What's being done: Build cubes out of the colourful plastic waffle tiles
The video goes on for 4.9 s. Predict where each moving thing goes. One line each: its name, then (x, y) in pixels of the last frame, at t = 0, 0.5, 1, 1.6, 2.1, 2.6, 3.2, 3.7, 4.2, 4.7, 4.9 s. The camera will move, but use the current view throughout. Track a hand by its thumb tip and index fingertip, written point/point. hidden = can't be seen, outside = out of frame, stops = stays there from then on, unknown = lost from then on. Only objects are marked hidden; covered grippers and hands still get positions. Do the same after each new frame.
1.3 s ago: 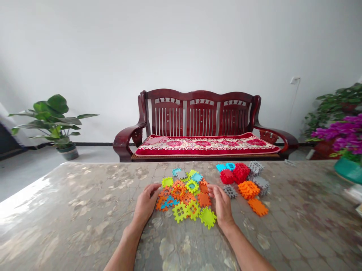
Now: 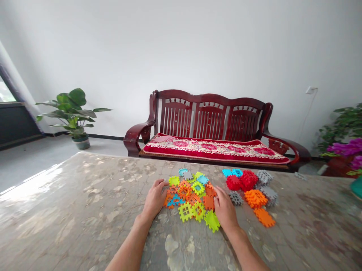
solid orange waffle tile: (210, 190) (210, 190) (209, 192) (212, 194) (209, 192) (210, 193) (209, 194) (208, 195) (206, 198) (205, 203) (204, 203)
right hand: (217, 198)/(212, 188) (220, 200)/(211, 191) (212, 198)/(210, 198) (220, 193)/(216, 193) (213, 198)/(211, 190) (214, 199)/(211, 190) (213, 199)/(210, 189) (214, 199)/(211, 191) (213, 204)/(214, 190) (207, 212)/(206, 191) (205, 210)/(205, 192)

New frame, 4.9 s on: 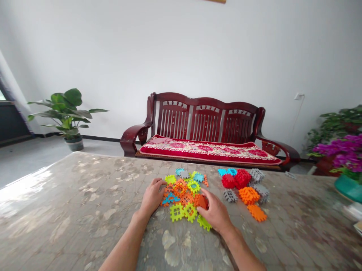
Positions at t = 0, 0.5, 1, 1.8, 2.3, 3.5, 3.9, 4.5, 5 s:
solid orange waffle tile: (200, 200) (209, 195) (240, 212) stops
solid orange waffle tile: (200, 203) (209, 197) (240, 214) stops
solid lime green waffle tile: (204, 222) (204, 222) (204, 222) (204, 222) (204, 222) (204, 196) (202, 194) (204, 196) (206, 198)
lime green frame tile: (193, 186) (193, 186) (193, 186) (193, 186) (193, 186) (193, 186) (193, 186) (195, 186) (201, 192)
right hand: (201, 208)/(201, 190) (209, 199)/(213, 186) (238, 215)/(247, 202) (237, 211)/(245, 201) (216, 223)/(215, 207) (214, 193)/(210, 189) (204, 198)/(199, 185) (198, 203)/(191, 195) (210, 193)/(205, 186)

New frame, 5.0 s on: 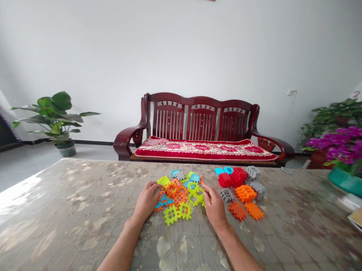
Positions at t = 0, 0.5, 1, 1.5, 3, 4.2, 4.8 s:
stack of grey waffle tiles: (227, 195) (225, 194) (223, 194) (222, 193) (270, 207) (269, 210) (269, 210)
right hand: (206, 194)/(201, 187) (215, 192)/(215, 180) (223, 197)/(229, 184) (223, 196)/(227, 187) (268, 211)/(277, 199) (203, 203)/(201, 190) (203, 195)/(203, 195)

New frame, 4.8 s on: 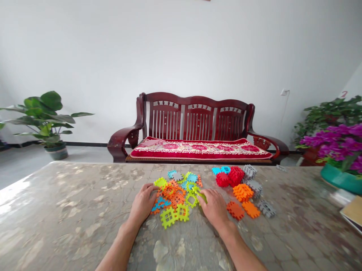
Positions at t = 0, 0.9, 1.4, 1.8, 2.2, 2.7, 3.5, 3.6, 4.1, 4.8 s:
lime green frame tile: (198, 193) (216, 190) (219, 192) (222, 195) stops
lime green frame tile: (192, 199) (192, 199) (192, 199) (192, 199) (196, 197) (203, 203) (202, 200) (202, 200) (220, 191) (220, 191)
right hand: (201, 196)/(201, 195) (217, 198)/(212, 194) (208, 199)/(205, 194) (193, 204)/(192, 201) (202, 192)/(198, 195) (209, 190)/(205, 192) (202, 205)/(202, 193) (202, 205)/(201, 194) (218, 192)/(223, 184) (220, 195)/(222, 187)

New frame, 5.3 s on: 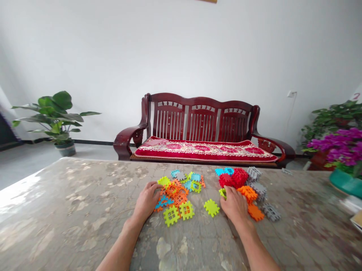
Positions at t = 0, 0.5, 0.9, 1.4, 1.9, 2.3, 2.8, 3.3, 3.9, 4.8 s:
lime green frame tile: (196, 187) (196, 187) (196, 186) (201, 192) (200, 200) (199, 196) (198, 194) (223, 190) (225, 192) (226, 193)
right hand: (225, 196)/(225, 187) (205, 198)/(202, 188) (198, 198)/(193, 188) (208, 190)/(201, 183) (204, 192)/(204, 187) (200, 201)/(199, 189) (200, 198)/(202, 185) (224, 192)/(230, 180) (227, 194)/(231, 185) (189, 201)/(188, 188)

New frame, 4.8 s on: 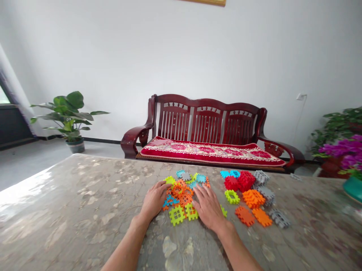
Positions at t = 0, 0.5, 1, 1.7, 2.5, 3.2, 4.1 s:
light blue waffle tile: (194, 185) (198, 199) (198, 198) (198, 198) hidden hidden hidden
left hand: (165, 191)/(171, 187) (166, 193)/(173, 191) (168, 191)/(170, 186) (174, 198)/(175, 187) (172, 195)/(175, 192) (176, 194)/(180, 190) (179, 200)/(185, 198)
right hand: (194, 201)/(193, 189) (201, 192)/(198, 192) (199, 199)/(196, 195) (200, 201)/(196, 196) (188, 207)/(184, 201) (188, 210)/(183, 197) (190, 205)/(186, 196)

